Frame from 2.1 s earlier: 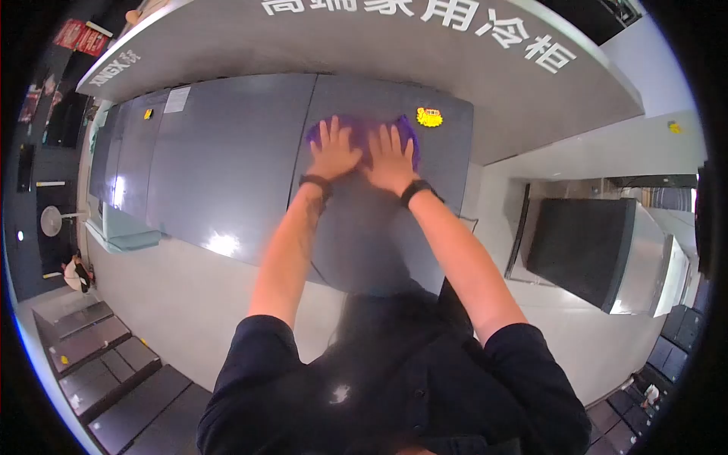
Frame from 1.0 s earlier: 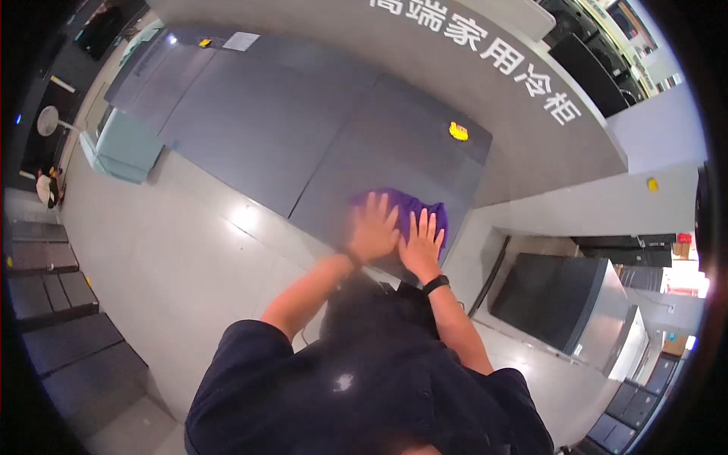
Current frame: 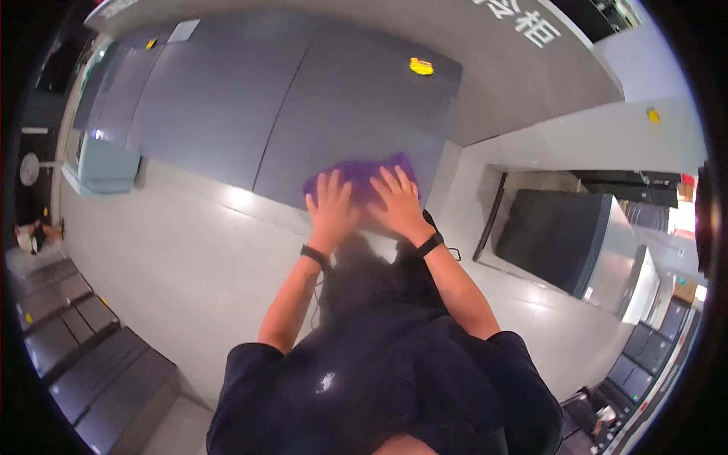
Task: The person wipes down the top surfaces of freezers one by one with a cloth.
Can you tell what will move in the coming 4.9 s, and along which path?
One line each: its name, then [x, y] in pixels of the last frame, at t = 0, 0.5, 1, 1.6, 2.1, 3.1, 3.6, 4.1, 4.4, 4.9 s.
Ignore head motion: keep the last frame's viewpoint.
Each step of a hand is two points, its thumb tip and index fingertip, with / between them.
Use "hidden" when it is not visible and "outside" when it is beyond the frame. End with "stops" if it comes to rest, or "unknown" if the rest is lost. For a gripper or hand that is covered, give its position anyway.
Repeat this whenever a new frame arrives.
purple cloth: [362, 185] [384, 177] [382, 174] [379, 179] [369, 179] [380, 186] [406, 145] [412, 139] [442, 109] [445, 85]
left hand: [355, 209]/[348, 184] [376, 185]/[359, 163] [369, 185]/[352, 168] [326, 234]/[322, 234] [346, 204]/[313, 221] [383, 217]/[354, 213] [417, 163]/[403, 167] [426, 155]/[406, 156] [435, 143]/[423, 129] [461, 103]/[448, 101]
right hand: [374, 205]/[378, 177] [418, 172]/[428, 158] [419, 165]/[424, 151] [406, 185]/[395, 166] [403, 190]/[391, 170] [417, 168]/[401, 168] [429, 138]/[407, 132] [424, 119]/[410, 118] [451, 80]/[448, 80] [422, 57]/[411, 55]

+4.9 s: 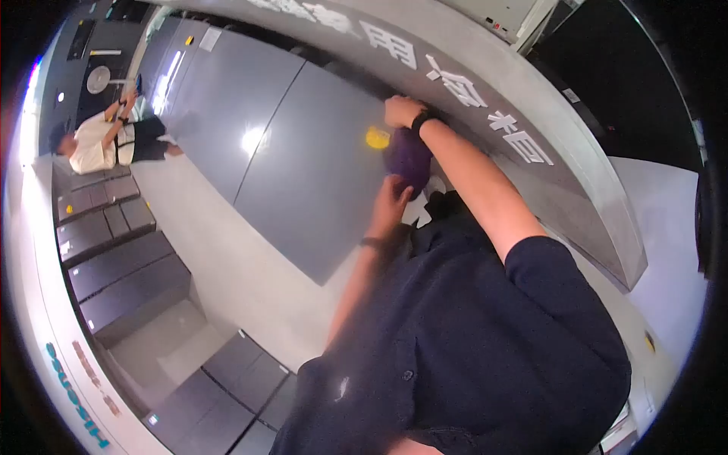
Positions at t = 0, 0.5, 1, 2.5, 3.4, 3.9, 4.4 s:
purple cloth: [408, 159] [407, 162] [409, 163] [330, 239] [260, 191] [272, 203] [322, 244]
left hand: [411, 189]/[400, 180] [403, 194]/[394, 182] [406, 200]/[394, 177] [334, 258]/[316, 242] [263, 207]/[248, 195] [267, 218]/[254, 204] [326, 260]/[306, 249]
right hand: [396, 118]/[392, 109] [395, 115]/[392, 107] [398, 119]/[394, 104] [345, 245]/[326, 232] [267, 202]/[255, 183] [279, 213]/[265, 197] [333, 253]/[314, 242]

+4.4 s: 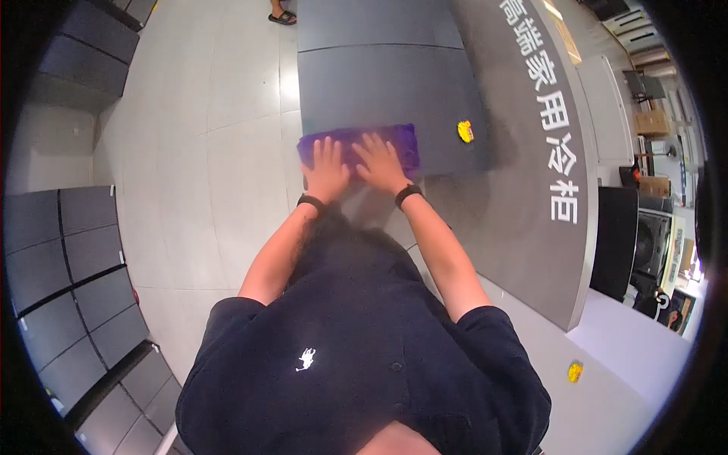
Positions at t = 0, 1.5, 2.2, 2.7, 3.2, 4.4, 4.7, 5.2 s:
purple cloth: [358, 152] [378, 63] [378, 95] [413, 160] [436, 168] [389, 131] [404, 107] [413, 101]
left hand: [344, 168]/[336, 143] [372, 67]/[362, 49] [369, 101]/[359, 79] [401, 174]/[388, 148] [419, 194]/[415, 164] [361, 157]/[363, 130] [386, 135]/[392, 112] [397, 129]/[403, 108]
right hand: [360, 167]/[357, 143] [395, 58]/[415, 49] [391, 98]/[410, 85] [426, 165]/[442, 148] [455, 171]/[468, 159] [383, 118]/[415, 99] [402, 97]/[434, 84] [420, 91]/[442, 78]

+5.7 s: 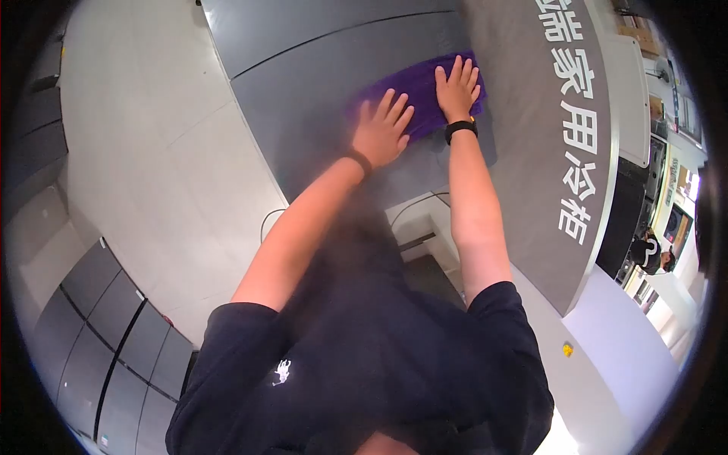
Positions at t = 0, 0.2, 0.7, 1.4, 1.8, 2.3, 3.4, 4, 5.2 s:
purple cloth: [417, 99] [428, 93] [436, 73] [412, 54] [379, 93] [318, 176] [325, 229] [311, 215] [289, 158]
left hand: [405, 137]/[410, 107] [415, 129]/[420, 100] [427, 116]/[429, 86] [431, 82]/[427, 51] [385, 142]/[380, 113] [337, 225]/[325, 201] [308, 253]/[300, 244] [278, 236]/[289, 238] [261, 188]/[262, 169]
right hand: [438, 69]/[459, 57] [443, 64]/[464, 52] [445, 42]/[466, 35] [434, 16]/[453, 9] [367, 71]/[380, 46] [301, 167]/[299, 136] [315, 222]/[307, 199] [297, 224]/[294, 188] [259, 178]/[257, 142]

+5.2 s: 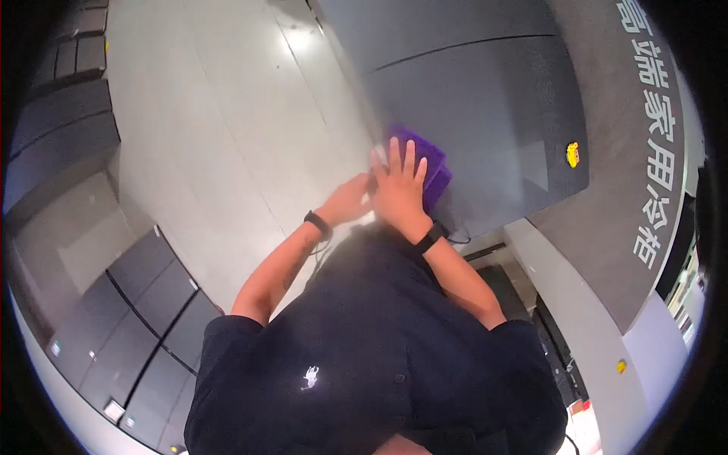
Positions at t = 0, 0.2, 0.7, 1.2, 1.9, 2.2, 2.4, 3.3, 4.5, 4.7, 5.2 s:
purple cloth: [411, 171] [406, 158] [401, 150] [411, 170] [432, 234] [432, 237] [428, 228] [410, 134] [457, 186] stops
left hand: [378, 201]/[377, 180] [385, 191]/[389, 156] [374, 166]/[383, 128] [373, 183]/[381, 169] [395, 230]/[404, 223] [400, 230]/[407, 218] [412, 222]/[415, 206] [403, 126]/[424, 125] [424, 152]/[438, 148] [424, 151]/[435, 147] [428, 135]/[438, 134]
right hand: [377, 190]/[378, 152] [368, 174]/[365, 135] [360, 154]/[376, 112] [385, 163]/[410, 145] [418, 232]/[441, 232] [424, 230]/[441, 227] [423, 213]/[437, 210] [420, 172]/[439, 193] [443, 241]/[461, 239] [442, 247]/[459, 244] [451, 245]/[453, 242]

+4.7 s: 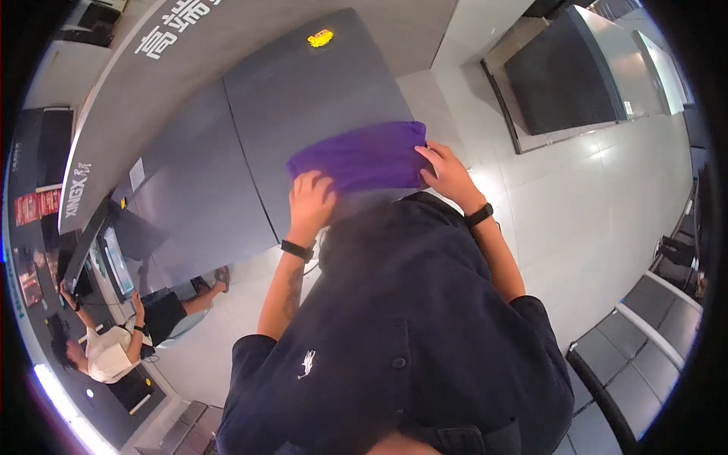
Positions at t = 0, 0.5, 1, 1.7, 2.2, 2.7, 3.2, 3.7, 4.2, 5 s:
left hand: [329, 192]/[326, 181] [314, 189]/[314, 180] [306, 195]/[308, 183] [305, 173]/[299, 171] [310, 174]/[303, 173] [294, 181]/[298, 173] [307, 205]/[307, 199] [307, 208]/[303, 200] [297, 199]/[297, 192] [311, 218]/[308, 211]
right hand: [426, 167]/[420, 149] [429, 154]/[431, 149] [431, 159]/[436, 164] [420, 164]/[430, 169] [405, 170]/[411, 161] [420, 160]/[418, 154] [417, 172]/[411, 165] [412, 174]/[411, 164] [414, 169]/[415, 164] [415, 187]/[414, 179]

